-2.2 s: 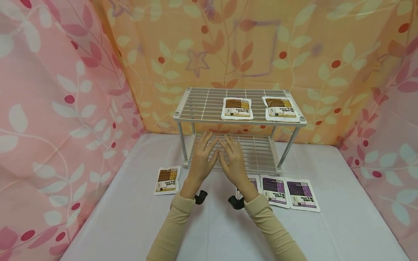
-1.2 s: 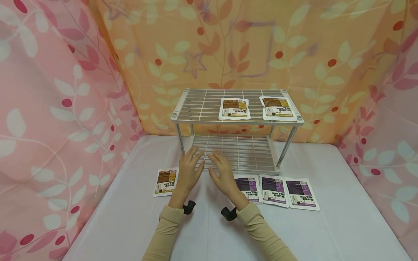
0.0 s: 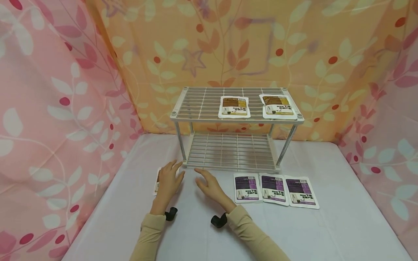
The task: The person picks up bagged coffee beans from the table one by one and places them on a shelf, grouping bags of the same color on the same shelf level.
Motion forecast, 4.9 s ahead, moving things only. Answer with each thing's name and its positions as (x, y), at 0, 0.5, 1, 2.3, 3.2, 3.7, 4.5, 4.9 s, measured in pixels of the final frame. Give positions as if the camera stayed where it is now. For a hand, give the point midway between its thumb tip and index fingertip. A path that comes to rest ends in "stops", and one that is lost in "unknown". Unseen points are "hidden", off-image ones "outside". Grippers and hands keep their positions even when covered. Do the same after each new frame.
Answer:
yellow and brown coffee bag: (161, 181) (161, 181) (167, 179) (170, 181) (175, 175) (178, 171) (182, 164) (184, 160)
left hand: (182, 168) (171, 173) (164, 178) (166, 180) (171, 178) (173, 176) (177, 172) (180, 168)
right hand: (194, 176) (188, 182) (183, 183) (181, 186) (185, 184) (188, 182) (191, 176) (194, 172)

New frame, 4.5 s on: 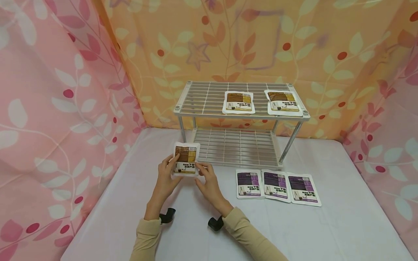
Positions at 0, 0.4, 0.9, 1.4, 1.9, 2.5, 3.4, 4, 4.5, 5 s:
yellow and brown coffee bag: (185, 159) (188, 156) (191, 150) (193, 145) (194, 139) (194, 132) (196, 122) (197, 117) (198, 110) (200, 107)
left hand: (180, 167) (183, 163) (185, 160) (186, 156) (187, 152) (188, 147) (189, 137) (189, 132) (194, 126) (197, 123)
right hand: (194, 171) (196, 167) (199, 162) (201, 157) (202, 153) (203, 147) (204, 138) (204, 131) (205, 127) (205, 124)

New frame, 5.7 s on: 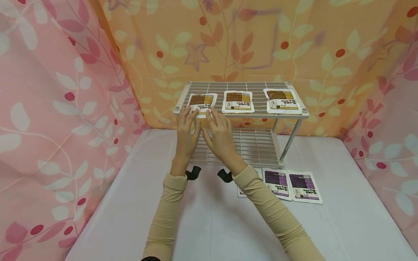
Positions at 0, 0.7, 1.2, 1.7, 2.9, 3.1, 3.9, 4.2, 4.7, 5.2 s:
right hand: (203, 120) (205, 118) (205, 119) (205, 121) (219, 132) (223, 134) (238, 145) (242, 150) (248, 157) (253, 162)

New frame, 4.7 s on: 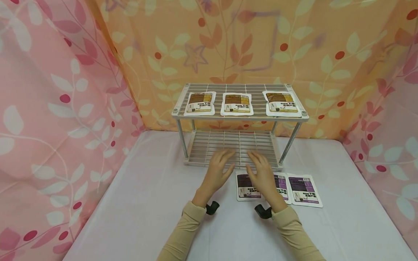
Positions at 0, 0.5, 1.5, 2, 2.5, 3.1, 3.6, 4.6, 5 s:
purple coffee bag: (249, 186) (249, 186) (249, 186) (248, 185) (249, 185) (250, 179) (247, 172) (232, 161) (227, 159)
left hand: (234, 160) (237, 167) (238, 181) (239, 184) (242, 185) (244, 182) (242, 180) (226, 168) (220, 167)
right hand: (247, 160) (252, 165) (258, 174) (257, 178) (256, 178) (256, 178) (253, 174) (239, 167) (235, 165)

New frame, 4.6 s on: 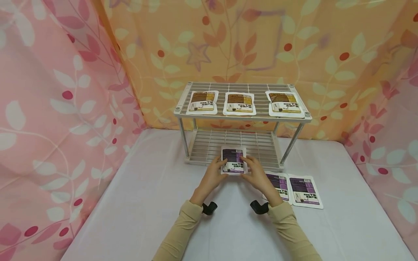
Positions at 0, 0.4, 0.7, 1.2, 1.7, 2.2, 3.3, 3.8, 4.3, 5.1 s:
purple coffee bag: (233, 160) (229, 159) (226, 158) (220, 156) (215, 155) (211, 153) (205, 151) stops
left hand: (227, 167) (221, 166) (218, 166) (213, 164) (208, 163) (204, 161) (199, 156) (204, 155) (205, 155) (212, 157)
right hand: (240, 166) (236, 165) (233, 165) (227, 163) (222, 162) (219, 161) (212, 159) (210, 160) (210, 161) (217, 163)

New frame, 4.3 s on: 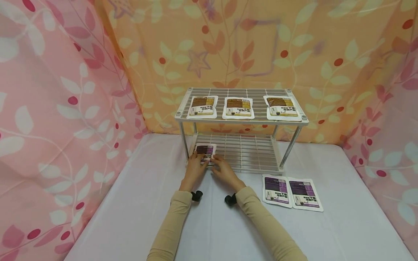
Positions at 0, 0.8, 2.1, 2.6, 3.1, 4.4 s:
left hand: (205, 158) (212, 160) (232, 167) (240, 170) (246, 174) (264, 186)
right hand: (210, 164) (217, 166) (239, 168) (250, 169) (261, 171) (285, 180)

